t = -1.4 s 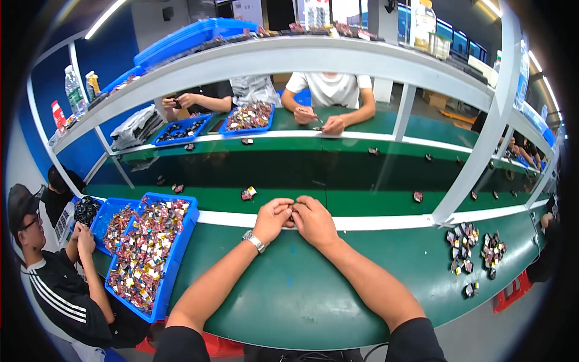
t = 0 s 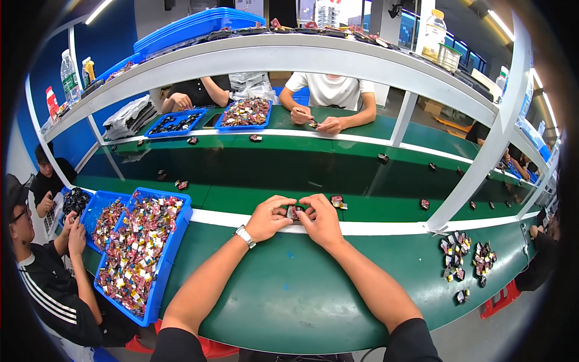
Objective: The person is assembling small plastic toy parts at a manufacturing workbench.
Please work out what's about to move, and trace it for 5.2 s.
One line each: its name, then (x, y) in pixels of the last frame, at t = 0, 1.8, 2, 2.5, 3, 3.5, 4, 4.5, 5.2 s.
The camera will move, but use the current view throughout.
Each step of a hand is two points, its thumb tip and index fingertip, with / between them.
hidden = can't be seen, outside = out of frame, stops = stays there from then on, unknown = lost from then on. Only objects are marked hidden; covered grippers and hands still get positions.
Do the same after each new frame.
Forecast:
small black casing with red circuit board: (294, 213) (300, 210) (303, 210) (303, 206) (305, 205) (302, 209) (300, 211) (301, 212) (304, 217)
right hand: (300, 214)/(301, 202) (297, 218)/(296, 214) (297, 217)/(295, 212) (292, 217)/(289, 211) (294, 217)/(290, 210) (297, 214)/(296, 209) (296, 214)/(297, 210) (296, 214)/(298, 210) (297, 209)/(298, 203)

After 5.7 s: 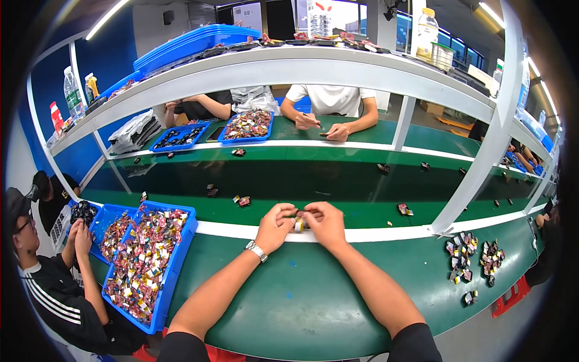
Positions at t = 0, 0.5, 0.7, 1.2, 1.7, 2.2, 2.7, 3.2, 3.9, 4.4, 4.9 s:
small black casing with red circuit board: (299, 220) (328, 211) (335, 208) (360, 197) stops
small black casing with red circuit board: (242, 201) (249, 200) (250, 202) (267, 210) (291, 221) (286, 219) (290, 219) (291, 221) (293, 221) (291, 228) (290, 227)
left hand: (293, 220)/(294, 210) (248, 197)/(247, 189) (251, 199)/(251, 193) (291, 221)/(294, 216) (286, 221)/(287, 211) (284, 222)/(285, 209) (285, 222)/(290, 210) (288, 224)/(292, 213) (290, 225)/(293, 214) (290, 233)/(294, 222) (288, 232)/(292, 222)
right hand: (307, 213)/(307, 208) (320, 207)/(319, 200) (313, 213)/(311, 207) (294, 233)/(295, 219) (297, 219)/(297, 212) (309, 216)/(290, 200) (300, 223)/(294, 209) (300, 226)/(295, 216) (300, 230)/(298, 225) (297, 236)/(296, 232) (295, 236)/(293, 231)

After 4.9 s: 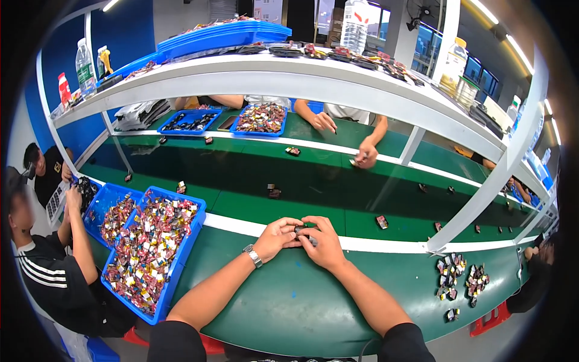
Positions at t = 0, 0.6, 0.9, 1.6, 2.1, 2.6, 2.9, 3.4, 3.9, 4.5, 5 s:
small black casing with red circuit board: (299, 230) (283, 225) (287, 223) (294, 217) (304, 216) (299, 218) (298, 220) (302, 226) (324, 217) (403, 208) (403, 208)
small black casing with red circuit board: (273, 191) (273, 191) (273, 191) (273, 191) (273, 191) (273, 191) (273, 191) (273, 191) (273, 191) (326, 196) (306, 238)
left hand: (295, 233)/(300, 223) (296, 229)/(302, 224) (297, 231)/(302, 224) (295, 231)/(299, 223) (293, 230)/(297, 222) (292, 230)/(298, 223) (294, 231)/(299, 224) (295, 230)/(298, 225) (288, 226)/(289, 220) (292, 225)/(296, 221) (296, 236)/(303, 234)
right hand: (302, 238)/(301, 233) (302, 237)/(300, 231) (302, 237)/(299, 231) (300, 236)/(297, 230) (302, 234)/(301, 228) (302, 234)/(301, 228) (301, 233)/(301, 228) (302, 231)/(303, 224) (330, 213)/(332, 208) (324, 200)/(339, 193) (302, 253)/(303, 235)

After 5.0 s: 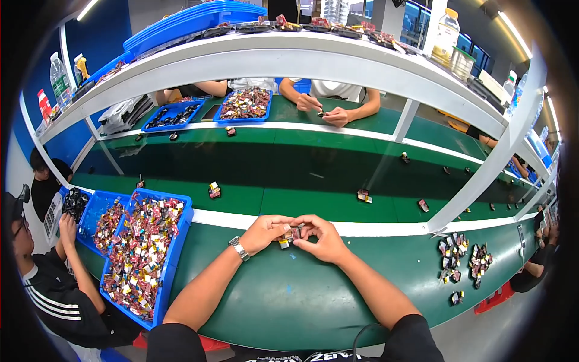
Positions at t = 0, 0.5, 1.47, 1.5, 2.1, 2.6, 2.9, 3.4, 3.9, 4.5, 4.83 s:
small black casing with red circuit board: (291, 235) (300, 227) (302, 230) (302, 230) (304, 224) (306, 224) (307, 222) (309, 221) (307, 221) (302, 223) (298, 222)
right hand: (296, 243)/(295, 224) (302, 234)/(295, 222) (298, 232)/(297, 229) stops

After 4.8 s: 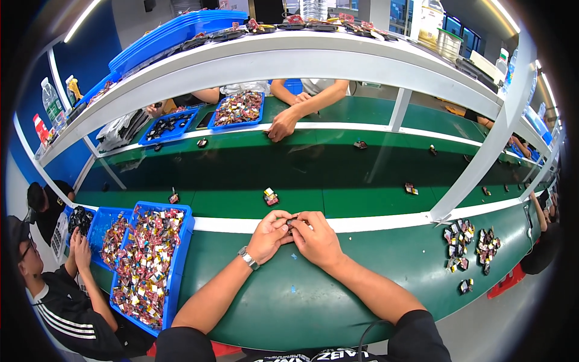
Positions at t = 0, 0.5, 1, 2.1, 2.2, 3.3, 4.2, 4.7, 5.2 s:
small black casing with red circuit board: (291, 224) (281, 226) (278, 228) (331, 200) (332, 200) (394, 197) stops
small black casing with red circuit board: (271, 196) (271, 196) (271, 196) (271, 196) (271, 196) (271, 228) (281, 227) (289, 228) (291, 226)
right hand: (297, 230)/(294, 224) (299, 229)/(296, 224) (298, 228)/(297, 222) (334, 196)/(339, 184) (325, 198)/(332, 183) (302, 227)/(300, 213) (298, 232)/(297, 227) (296, 236)/(295, 231) (293, 233)/(290, 227)

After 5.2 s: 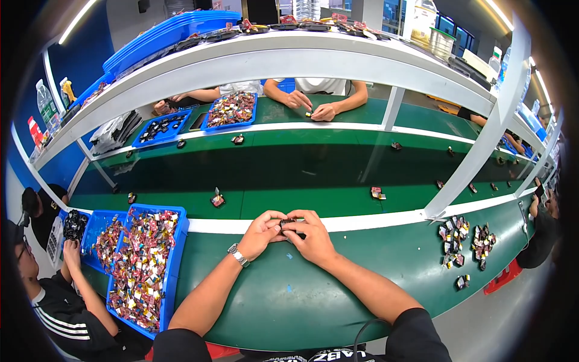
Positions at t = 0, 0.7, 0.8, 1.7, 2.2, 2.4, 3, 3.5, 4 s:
right hand: (289, 232)/(285, 226) (288, 232)/(284, 225) (288, 232)/(284, 225) (289, 233)/(285, 224) (293, 226)/(291, 220) stops

